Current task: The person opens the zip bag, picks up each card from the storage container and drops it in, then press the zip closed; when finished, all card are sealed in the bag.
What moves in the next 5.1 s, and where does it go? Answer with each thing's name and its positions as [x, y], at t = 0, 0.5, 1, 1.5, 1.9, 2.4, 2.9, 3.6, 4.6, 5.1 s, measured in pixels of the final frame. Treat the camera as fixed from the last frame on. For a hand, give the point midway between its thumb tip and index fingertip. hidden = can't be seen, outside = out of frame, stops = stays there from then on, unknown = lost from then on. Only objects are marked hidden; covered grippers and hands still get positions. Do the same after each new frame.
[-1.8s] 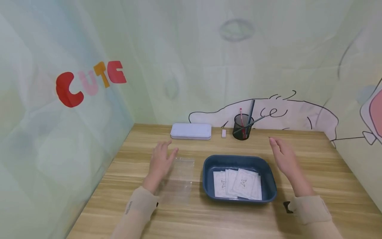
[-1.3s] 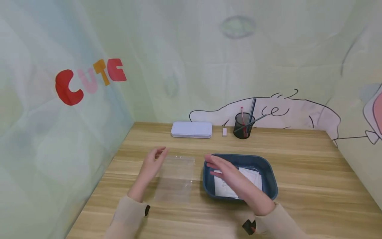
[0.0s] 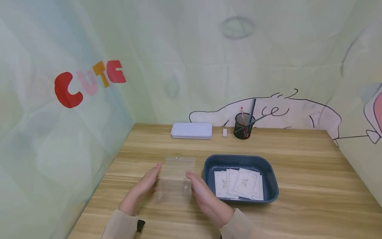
clear plastic zip bag: [176, 181] [171, 183] [169, 184] [167, 179] [170, 173] [182, 180] [186, 183] [187, 184] [197, 187] [199, 192]
left hand: [153, 165] [150, 168] [148, 172] [147, 170] [149, 166] [162, 173] [164, 171] [185, 181] [189, 187] [192, 192]
right hand: [180, 173] [178, 177] [173, 184] [170, 179] [177, 167] [198, 159] [201, 169] [189, 180] [194, 187] [194, 190]

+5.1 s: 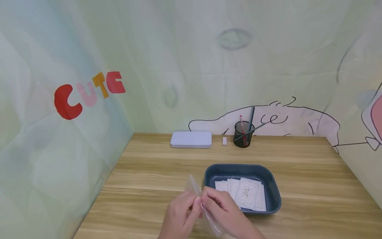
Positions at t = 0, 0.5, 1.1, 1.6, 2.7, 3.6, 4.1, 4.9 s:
clear plastic zip bag: [201, 204] [202, 204] [199, 201] [195, 196] [189, 204] [191, 200] [186, 196] [182, 196]
left hand: [193, 203] [193, 203] [190, 202] [189, 201] [201, 201] [203, 195] [194, 192] [190, 190]
right hand: [195, 201] [195, 201] [196, 196] [193, 195] [190, 204] [194, 198] [230, 178] [238, 190]

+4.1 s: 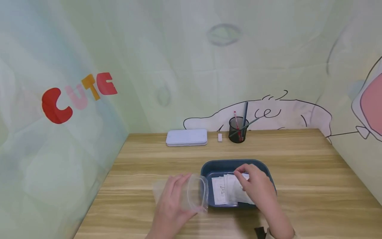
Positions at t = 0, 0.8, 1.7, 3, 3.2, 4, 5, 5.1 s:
clear plastic zip bag: [182, 195] [178, 194] [178, 194] [173, 187] [172, 187] [171, 191] [177, 193] [177, 193]
white butterfly card: [241, 188] [241, 188] [237, 189] [215, 168] [209, 175] [198, 182] [185, 190] [184, 191]
left hand: [190, 190] [185, 189] [186, 188] [180, 181] [180, 181] [181, 182] [189, 185] [190, 185]
right hand: [226, 174] [234, 185] [236, 179] [225, 168] [220, 172] [207, 179] [189, 191] [187, 192]

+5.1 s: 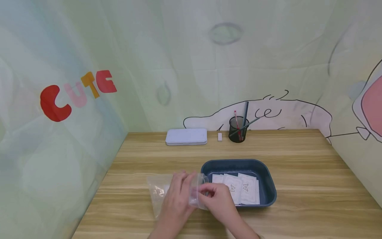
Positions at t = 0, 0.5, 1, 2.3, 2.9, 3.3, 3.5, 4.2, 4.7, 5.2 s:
clear plastic zip bag: [177, 193] [178, 192] [172, 187] [172, 186] [172, 185] [173, 185] stops
white butterfly card: [233, 188] [233, 188] [233, 188] [230, 187] [230, 185] [231, 183] [232, 182] [230, 177] [220, 169] [208, 172]
white butterfly card: hidden hidden hidden hidden [225, 189] [225, 188] [224, 187] [234, 189] stops
left hand: [190, 185] [188, 185] [179, 181] [180, 180] [180, 179] [181, 179] stops
right hand: [187, 192] [194, 184] [228, 184] [232, 184] [230, 178] [232, 174] [233, 173] [233, 170] [229, 165] [220, 172]

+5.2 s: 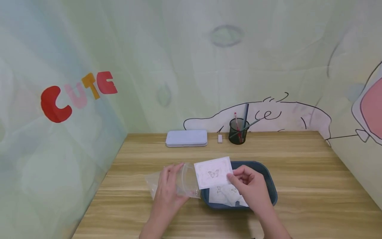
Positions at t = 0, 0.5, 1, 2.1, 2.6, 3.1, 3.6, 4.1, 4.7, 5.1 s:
clear plastic zip bag: [174, 184] [175, 186] [176, 188] [181, 193] [181, 194] [183, 193] [176, 188] stops
white butterfly card: [214, 173] [203, 180] [200, 182] [188, 191] [187, 192] hidden hidden hidden hidden hidden
left hand: [181, 178] [183, 180] [185, 180] [191, 183] [196, 186] [196, 186] [186, 182] stops
right hand: [222, 173] [211, 180] [207, 181] [191, 192] [191, 194] [190, 193] [224, 172] [232, 186] stops

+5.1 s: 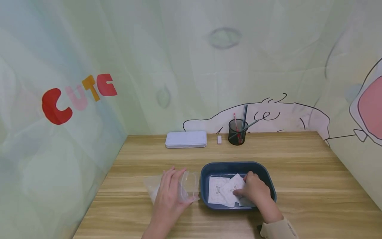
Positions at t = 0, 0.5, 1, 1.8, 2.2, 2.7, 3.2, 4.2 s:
white butterfly card: [233, 189] [233, 189] [234, 187] [227, 173] [222, 170] [213, 175] [211, 176] [199, 185]
right hand: [231, 186] [234, 180] [235, 178] [233, 168] [230, 167] [223, 173] [221, 174] [206, 182]

